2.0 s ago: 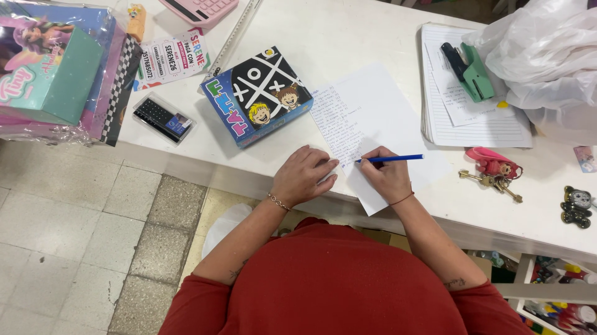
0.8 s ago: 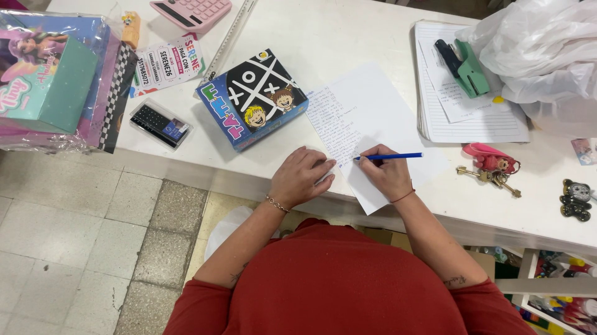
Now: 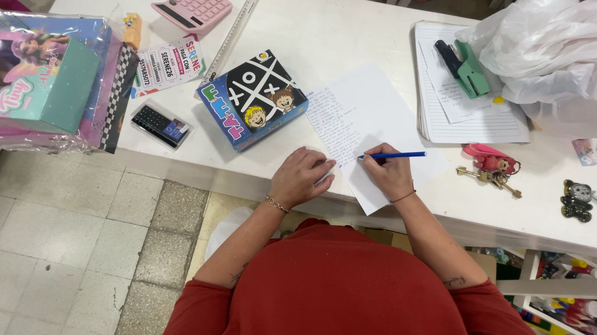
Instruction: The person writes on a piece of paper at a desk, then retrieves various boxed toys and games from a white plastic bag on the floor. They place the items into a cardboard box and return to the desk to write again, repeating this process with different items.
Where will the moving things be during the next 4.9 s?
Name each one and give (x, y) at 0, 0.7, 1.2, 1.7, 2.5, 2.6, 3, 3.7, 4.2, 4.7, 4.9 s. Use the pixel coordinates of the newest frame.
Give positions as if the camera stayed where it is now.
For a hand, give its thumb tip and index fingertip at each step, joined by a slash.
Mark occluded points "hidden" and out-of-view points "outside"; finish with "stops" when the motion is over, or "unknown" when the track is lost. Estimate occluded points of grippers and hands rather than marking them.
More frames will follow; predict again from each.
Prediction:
blue ballpoint pen: (392, 155) (393, 155) (396, 152) (396, 152) (404, 152) (400, 137) (363, 135) (337, 153) stops
blue tic-tac-toe game box: (253, 100) (253, 100) (253, 100) (253, 100) (253, 100) (253, 100) (253, 100) (250, 105) (248, 119) (254, 123) (254, 123)
left hand: (331, 176)/(332, 164) (331, 177)/(332, 165) (331, 178)/(332, 165) (331, 177)/(332, 164) (331, 176)/(332, 164) (331, 176)/(332, 163) (317, 181)/(317, 169) (221, 147)/(201, 126) (208, 149)/(194, 126) (213, 150)/(199, 126) (213, 150)/(199, 127)
right hand: (366, 158)/(368, 157) (368, 157)/(371, 156) (369, 156)/(372, 156) (371, 155)/(372, 155) (375, 149)/(377, 149) (374, 143)/(377, 149) (353, 147)/(371, 155) (308, 112)/(303, 95) (308, 133)/(303, 113) (315, 138)/(311, 118) (315, 138)/(311, 118)

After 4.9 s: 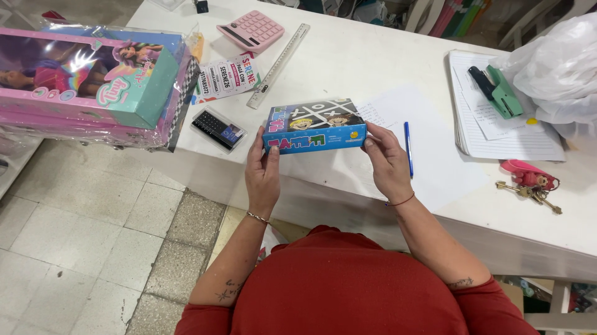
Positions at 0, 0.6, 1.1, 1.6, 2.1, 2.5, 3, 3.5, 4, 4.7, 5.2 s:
blue tic-tac-toe game box: (313, 126) (314, 126) (313, 126) (312, 126) (319, 125) (331, 127) (324, 145) (323, 128) (324, 148) (514, 328) outside
left hand: (274, 148)/(262, 127) (275, 148)/(261, 128) (275, 148)/(261, 128) (274, 149)/(261, 129) (278, 154)/(273, 148) (284, 161)/(276, 153) (287, 166)/(272, 146) (279, 162)/(265, 142) (274, 169)/(271, 159) (455, 334)/(451, 297) outside
right hand: (369, 142)/(366, 124) (369, 141)/(364, 124) (368, 142)/(362, 125) (367, 145)/(361, 129) (379, 138)/(372, 143) (363, 151)/(362, 142) (350, 171)/(374, 159) (350, 157)/(349, 149) (350, 183)/(359, 159) outside/(462, 322) outside

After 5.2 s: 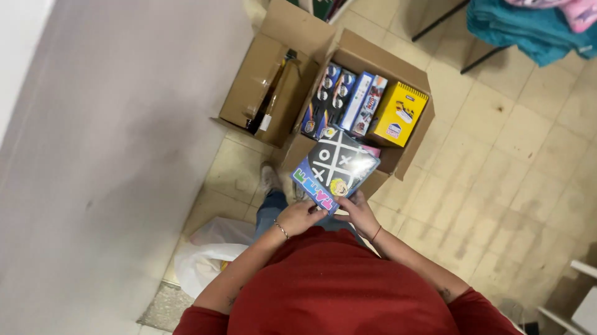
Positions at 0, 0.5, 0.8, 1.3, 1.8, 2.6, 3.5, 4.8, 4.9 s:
blue tic-tac-toe game box: (336, 169) (375, 151) (362, 155) (369, 156) stops
blue tic-tac-toe game box: hidden hidden hidden hidden hidden hidden (244, 261) (230, 329) outside
white plastic bag of toys: (211, 258) (211, 258) (211, 258) (211, 258) (211, 258) (227, 261) (233, 259) (220, 281) (220, 281)
left hand: (325, 210)/(318, 205) (336, 160)/(334, 149) (340, 158)/(340, 151) (303, 190)/(303, 184) (250, 281)/(249, 275) (253, 268)/(253, 265) (256, 267)/(249, 270) outside outside
right hand: (338, 197)/(340, 186) (384, 172)/(392, 155) (372, 163)/(373, 149) (337, 177)/(333, 168) (262, 251)/(258, 247) (240, 260)/(239, 261) (224, 264)/(217, 261) (229, 330)/(225, 307) outside/(217, 321)

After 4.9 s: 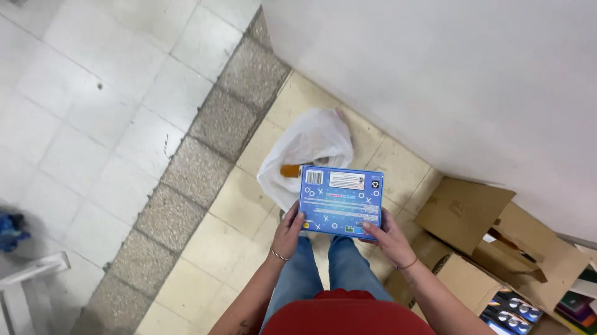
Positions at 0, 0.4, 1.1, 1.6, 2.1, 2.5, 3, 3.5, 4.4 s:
blue tic-tac-toe game box: (341, 203) (472, 268) outside outside outside outside outside outside outside
left hand: (301, 214)/(299, 201) (382, 255)/(392, 217) outside outside outside/(514, 312) outside outside outside (459, 332)/(467, 325)
right hand: (367, 223)/(371, 205) (488, 266)/(508, 233) outside outside outside outside outside outside outside

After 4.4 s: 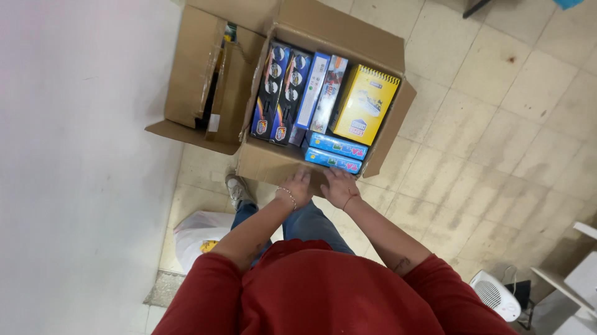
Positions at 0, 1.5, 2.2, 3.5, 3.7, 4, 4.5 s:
left hand: (309, 192)/(307, 170) outside outside outside outside outside outside
right hand: (322, 187)/(325, 170) outside outside outside outside outside outside

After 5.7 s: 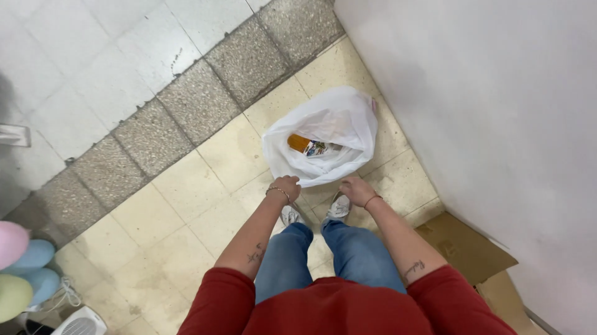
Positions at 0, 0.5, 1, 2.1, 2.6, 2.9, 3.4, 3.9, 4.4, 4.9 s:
white plastic bag of toys: (319, 136) (329, 134) (329, 118) (327, 126) stops
small cartoon animal game box: (318, 149) (318, 149) (318, 140) (317, 135) (328, 139) (335, 147) (334, 149) (332, 146) (342, 132) (357, 150)
small orange box: (298, 142) (298, 142) (298, 142) (298, 142) (298, 142) (298, 142) (309, 151) (309, 140) (314, 125) (323, 153)
left hand: (301, 187)/(299, 182) (315, 123)/(312, 132) (318, 140)/(314, 131) (312, 141)/(307, 137) (310, 134)/(313, 134) (304, 144)/(302, 149) (311, 139)/(308, 146) (310, 135)/(310, 140) (313, 125)/(303, 131) (313, 157)/(313, 160)
right hand: (341, 187)/(342, 181) (347, 138)/(358, 113) (346, 135)/(344, 128) (329, 149)/(332, 143) (332, 133)/(332, 130) (339, 134)/(338, 137) (339, 136)/(336, 139) (339, 134)/(335, 134) (344, 123)/(346, 119) (362, 149)/(362, 146)

